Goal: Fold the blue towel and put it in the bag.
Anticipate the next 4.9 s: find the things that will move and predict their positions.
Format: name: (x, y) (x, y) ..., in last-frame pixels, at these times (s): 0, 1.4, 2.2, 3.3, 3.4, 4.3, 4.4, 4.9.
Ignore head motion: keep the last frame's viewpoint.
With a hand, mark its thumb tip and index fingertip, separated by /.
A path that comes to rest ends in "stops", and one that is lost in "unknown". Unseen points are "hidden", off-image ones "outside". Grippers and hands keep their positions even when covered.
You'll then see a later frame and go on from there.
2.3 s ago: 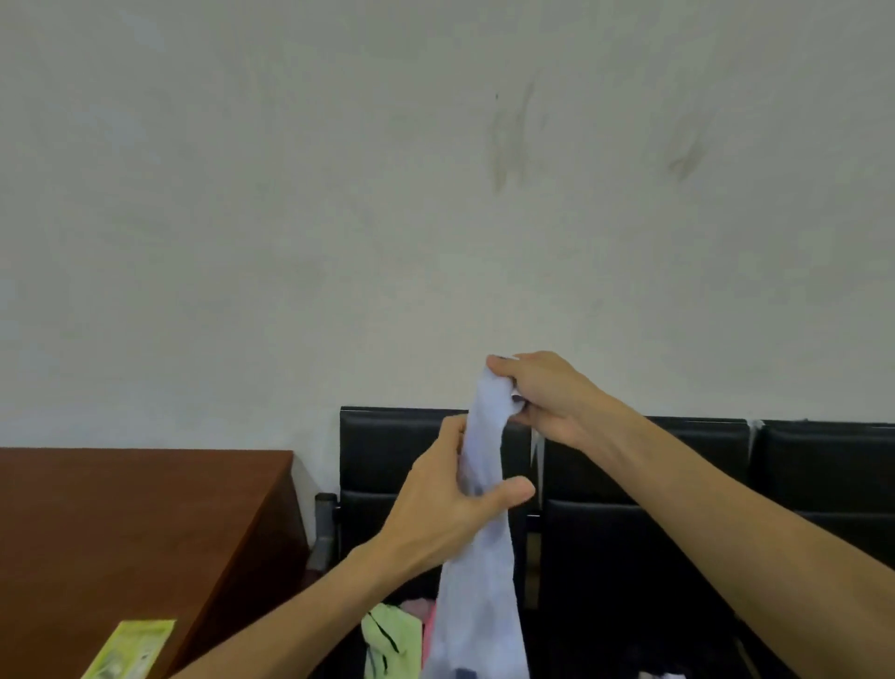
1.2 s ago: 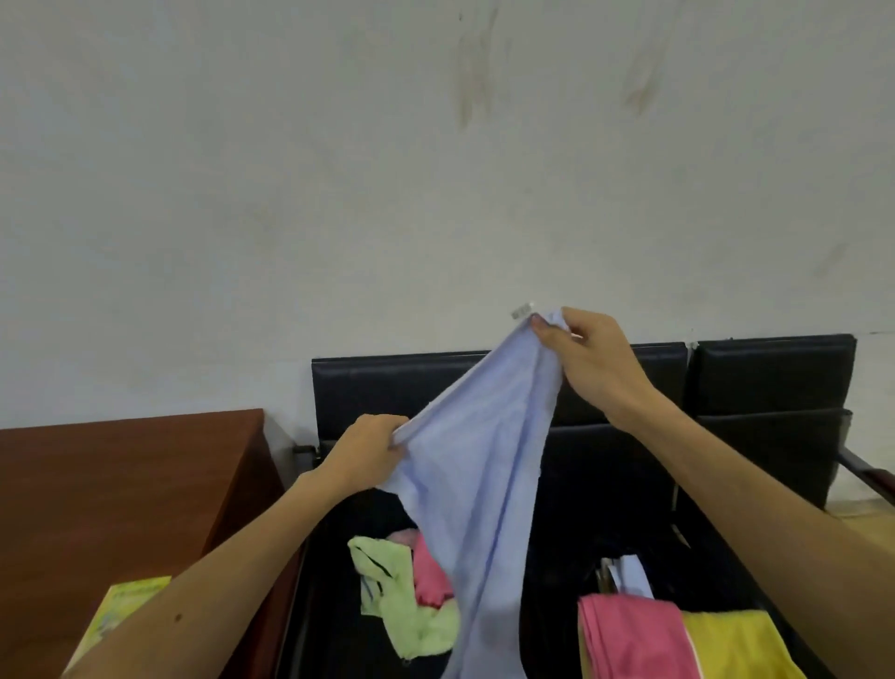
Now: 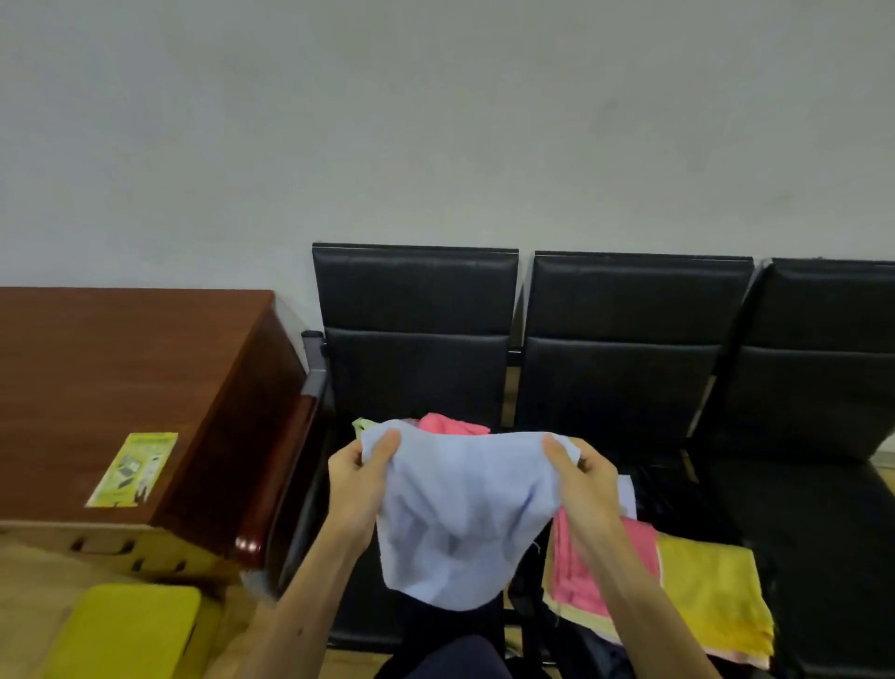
light blue towel: (461, 504) (430, 477) (426, 408) (400, 393) (395, 401) (414, 390) (420, 392) (425, 411)
left hand: (397, 430)/(400, 435) (405, 381)/(423, 363) (365, 335)/(383, 329) (369, 294)/(382, 302) (348, 300)/(362, 307) (346, 371)/(429, 392) (356, 372)/(426, 398) (411, 411)/(433, 402)
right hand: (544, 441)/(543, 453) (468, 395)/(466, 385) (452, 340)/(461, 334) (426, 437)/(419, 441) (432, 416)/(419, 422) (469, 275)/(439, 280) (487, 270)/(455, 288) (525, 298)/(487, 316)

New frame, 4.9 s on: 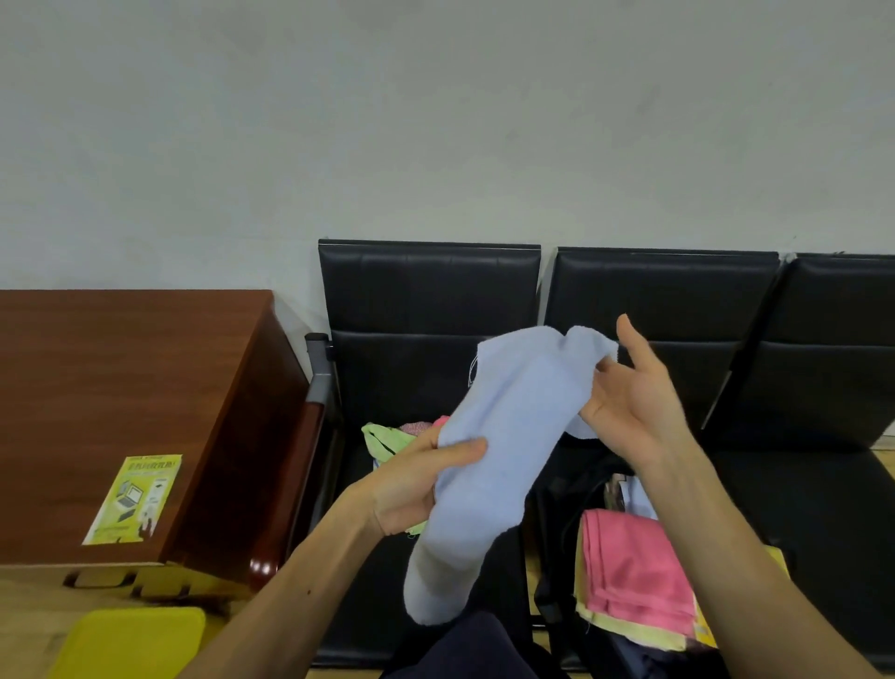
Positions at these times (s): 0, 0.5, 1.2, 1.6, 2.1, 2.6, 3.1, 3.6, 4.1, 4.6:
light blue towel: (501, 448) (473, 466) (473, 471) (481, 441) (486, 470) (486, 449) (501, 473) (495, 488) (536, 485) (560, 484)
left hand: (491, 452)/(507, 436) (459, 394)/(470, 394) (466, 433)/(465, 398) (448, 409)/(441, 395) (440, 410)/(438, 380) (442, 419)/(441, 409) (456, 425)/(463, 417) (461, 343)/(472, 357) (405, 351)/(455, 363) (534, 474)/(531, 437)
right hand: (610, 318)/(562, 336) (511, 419)/(492, 419) (546, 400)/(538, 394) (522, 424)/(522, 386) (518, 421)/(515, 395) (533, 416)/(533, 416) (544, 456)/(552, 467) (516, 506)/(493, 485) (555, 452)/(532, 430) (596, 409)/(561, 405)

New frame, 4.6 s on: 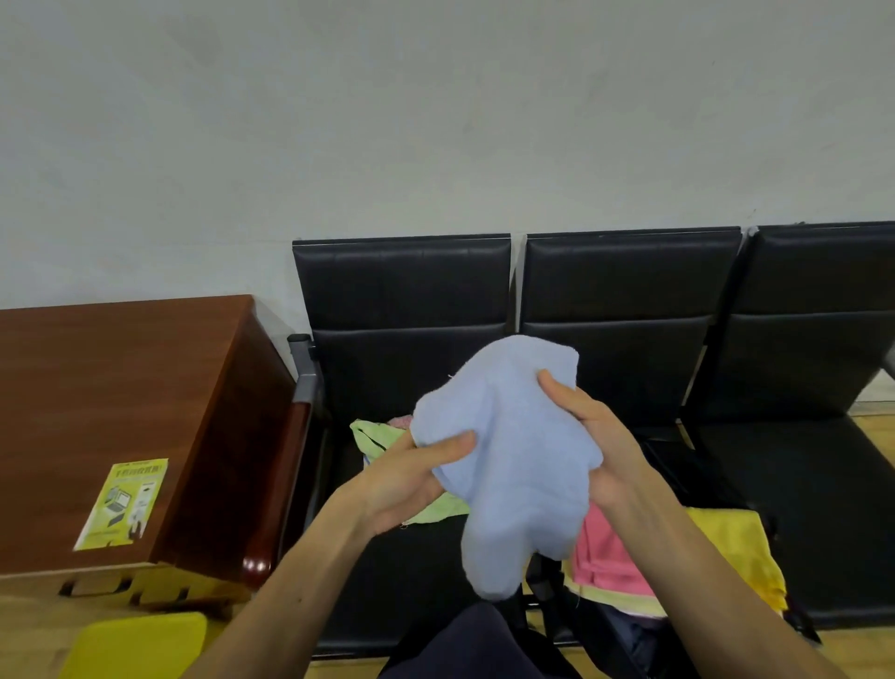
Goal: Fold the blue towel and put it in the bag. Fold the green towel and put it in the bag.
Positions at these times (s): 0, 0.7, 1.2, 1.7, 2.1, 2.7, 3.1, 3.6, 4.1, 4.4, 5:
light blue towel: (512, 448) (473, 440) (453, 416) (474, 437) (586, 453) (678, 559) (721, 596) (700, 578) (722, 561) (716, 575) (716, 575)
left hand: (481, 437)/(489, 409) (430, 398)/(405, 387) (410, 393)/(397, 355) (427, 408)/(419, 394) (537, 424)/(525, 422) (679, 522)/(669, 532) (729, 556)/(709, 537) (688, 559)/(681, 544) (675, 519)/(678, 518) (539, 481)/(541, 485) (454, 510)/(447, 498)
right hand: (537, 374)/(513, 376) (516, 416)/(521, 387) (509, 401)/(507, 368) (534, 400)/(530, 387) (701, 398)/(643, 401) (750, 540)/(729, 530) (783, 550)/(779, 546) (764, 544)/(759, 532) (749, 514)/(771, 517) (586, 477)/(587, 472) (472, 497)/(489, 490)

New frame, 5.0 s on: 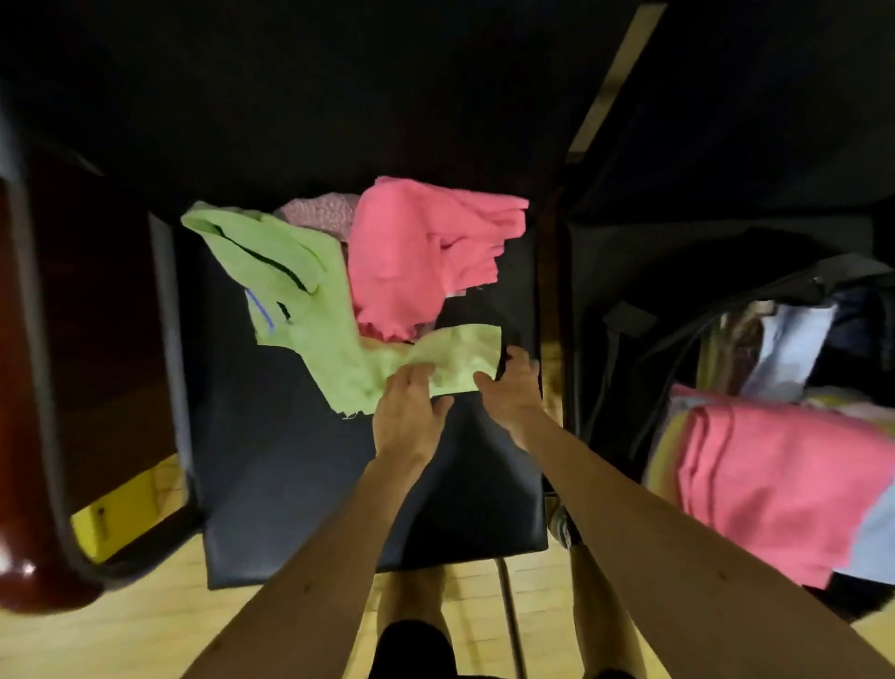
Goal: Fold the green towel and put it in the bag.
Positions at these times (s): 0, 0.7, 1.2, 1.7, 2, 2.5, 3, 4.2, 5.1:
green striped towel: (329, 329) (326, 342) (442, 561) hidden hidden hidden hidden hidden hidden
left hand: (444, 397)/(430, 369) (404, 423)/(411, 430) unknown
right hand: (478, 373)/(507, 348) (476, 399)/(475, 408) unknown

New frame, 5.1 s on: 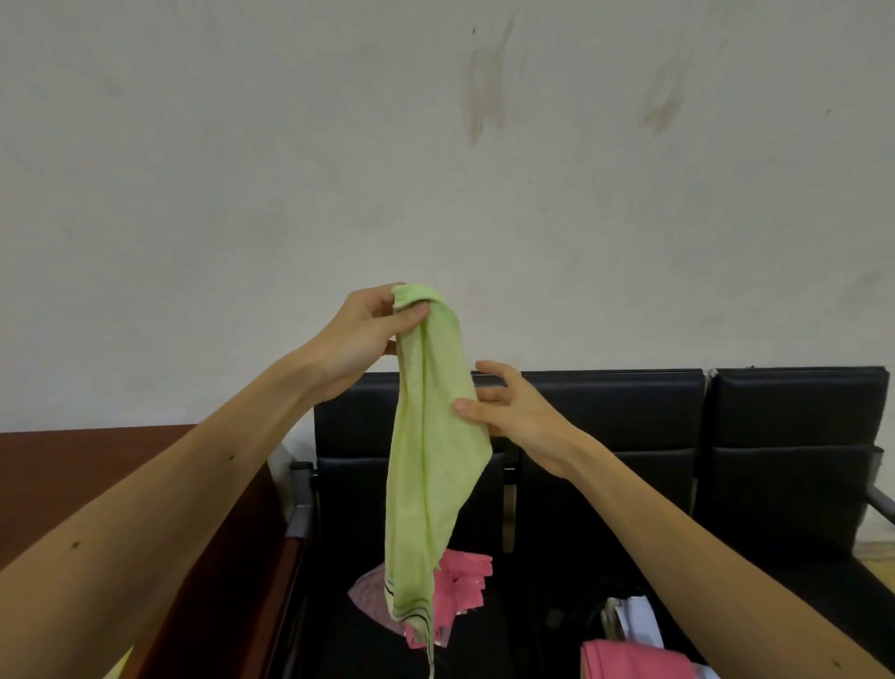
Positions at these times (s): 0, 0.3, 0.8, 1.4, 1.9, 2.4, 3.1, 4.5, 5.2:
green striped towel: (431, 448) (427, 466) (449, 472) (459, 533) (433, 615) (434, 628) (433, 637) (455, 553) (440, 583)
left hand: (426, 306)/(440, 312) (405, 305)/(426, 324) (354, 313)/(374, 331) (416, 422)/(433, 428) (418, 531)/(436, 548) (416, 591)/(432, 594) (428, 549)/(449, 545) (390, 465)/(374, 446) (400, 507)/(403, 498)
right hand: (451, 404)/(470, 370) (454, 413)/(423, 431) (495, 318)/(480, 338) (523, 439)/(498, 446) (445, 651)/(435, 663) (461, 520)/(429, 523) (531, 536)/(481, 562) (497, 456)/(491, 453) (504, 511)/(507, 514)

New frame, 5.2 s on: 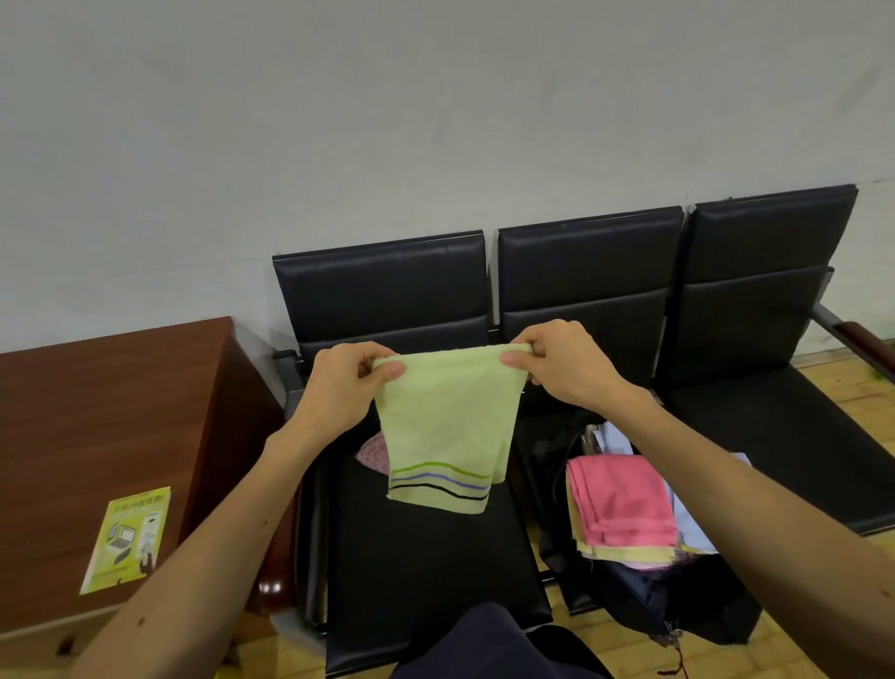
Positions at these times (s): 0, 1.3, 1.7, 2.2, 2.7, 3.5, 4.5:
green striped towel: (447, 423) (461, 425) (482, 416) (461, 368) (440, 360) (532, 365) (633, 480)
left hand: (397, 362)/(399, 355) (340, 349)/(425, 363) (405, 360)/(445, 374) (409, 334)/(421, 333) (391, 313)/(404, 313) (494, 311)/(497, 282) (623, 490)/(585, 452)
right hand: (503, 352)/(505, 355) (468, 362)/(444, 360) (503, 355)/(479, 350) (512, 322)/(536, 290) (482, 330)/(485, 305) (605, 313)/(569, 322) (655, 468)/(655, 458)

